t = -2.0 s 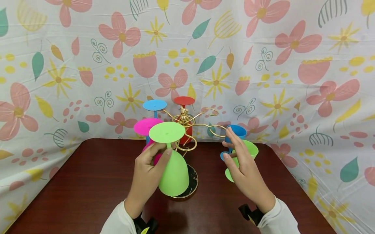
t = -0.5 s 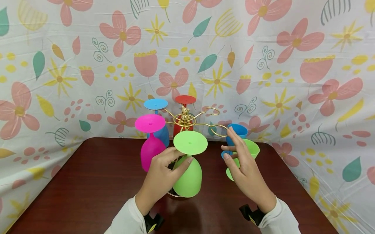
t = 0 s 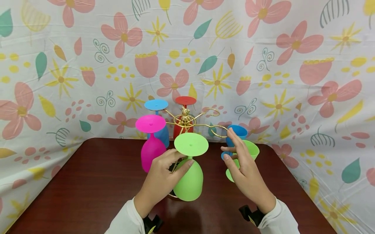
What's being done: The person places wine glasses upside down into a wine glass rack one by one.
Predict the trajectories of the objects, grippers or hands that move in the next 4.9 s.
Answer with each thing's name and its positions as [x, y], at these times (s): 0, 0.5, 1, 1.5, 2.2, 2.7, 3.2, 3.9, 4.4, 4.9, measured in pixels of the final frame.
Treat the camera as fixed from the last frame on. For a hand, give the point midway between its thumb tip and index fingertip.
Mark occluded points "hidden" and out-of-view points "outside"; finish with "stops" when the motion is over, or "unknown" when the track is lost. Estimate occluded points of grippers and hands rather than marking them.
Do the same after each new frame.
green plastic wine glass: [189, 170] [188, 170] [188, 170] [188, 170] [188, 170] [188, 170] [188, 170] [188, 170] [188, 170] [177, 169]
gold wire glass rack with black base: [183, 148] [183, 148] [183, 148] [183, 148] [176, 154] [177, 154] [176, 154] [173, 153] [176, 153] [180, 153]
left hand: [199, 160] [190, 162] [166, 140] [186, 113] [186, 111] [189, 112] [190, 112] [191, 110] [192, 111] [190, 109]
right hand: [232, 144] [232, 144] [232, 144] [231, 143] [232, 143] [232, 143] [231, 121] [212, 108] [213, 108] [215, 111]

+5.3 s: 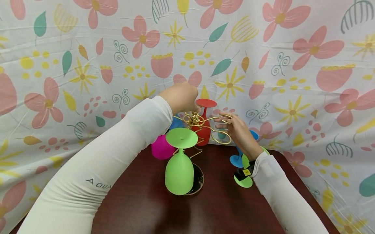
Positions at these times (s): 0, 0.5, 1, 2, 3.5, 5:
green plastic wine glass: [180, 164] [176, 162] [178, 159] [172, 150] [170, 148] [167, 142]
right hand: [228, 115] [232, 118] [234, 120] [233, 125] [234, 125] [228, 132]

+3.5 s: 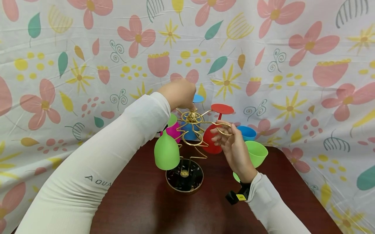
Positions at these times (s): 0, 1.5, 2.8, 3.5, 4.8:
green plastic wine glass: [166, 146] [164, 140] [163, 136] stops
green plastic wine glass: [253, 157] [253, 157] [253, 157] [253, 157] [245, 159]
left hand: [197, 108] [195, 108] [206, 117] [201, 176] [194, 186]
right hand: [230, 122] [224, 129] [226, 133] [230, 136] [252, 144]

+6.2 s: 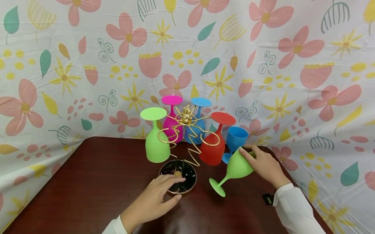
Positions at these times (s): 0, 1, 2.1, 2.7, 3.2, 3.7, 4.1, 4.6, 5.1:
green plastic wine glass: [236, 169] [218, 189] [206, 198] [192, 193] [184, 193] [182, 193] [173, 185] [149, 170] [140, 162]
left hand: [189, 190] [198, 192] [209, 198] [198, 191] [193, 187] [190, 184] [180, 176] [157, 161] [149, 151]
right hand: [249, 149] [229, 170] [213, 181] [219, 170] [230, 148] [221, 153] [220, 154] [220, 151] [220, 146]

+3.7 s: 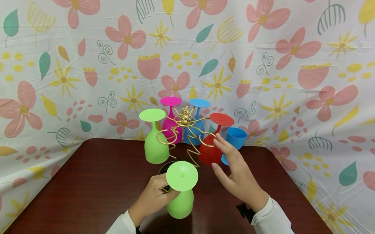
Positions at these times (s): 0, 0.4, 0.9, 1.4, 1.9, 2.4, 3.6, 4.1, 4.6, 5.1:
green plastic wine glass: [181, 193] [172, 185] [148, 171] [139, 163] [150, 153] [162, 156] [166, 161] [161, 165] [166, 167] [166, 167]
left hand: [189, 185] [179, 177] [156, 161] [147, 152] [160, 138] [174, 139] [176, 151] [167, 155] [159, 169] [159, 184]
right hand: [219, 154] [219, 154] [219, 151] [219, 146] stops

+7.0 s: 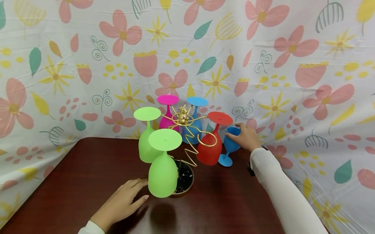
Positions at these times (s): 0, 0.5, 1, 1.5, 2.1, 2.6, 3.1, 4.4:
blue plastic wine glass: [231, 143] [236, 149] [233, 160] [229, 165] [226, 168] [225, 174] [223, 176] [220, 185]
left hand: [155, 189] [157, 192] [160, 195] [166, 207] [181, 229] [215, 200] [224, 181] [221, 174]
right hand: [237, 129] [248, 132] [248, 143] [246, 149] [236, 159] [230, 165] [227, 168] [223, 176]

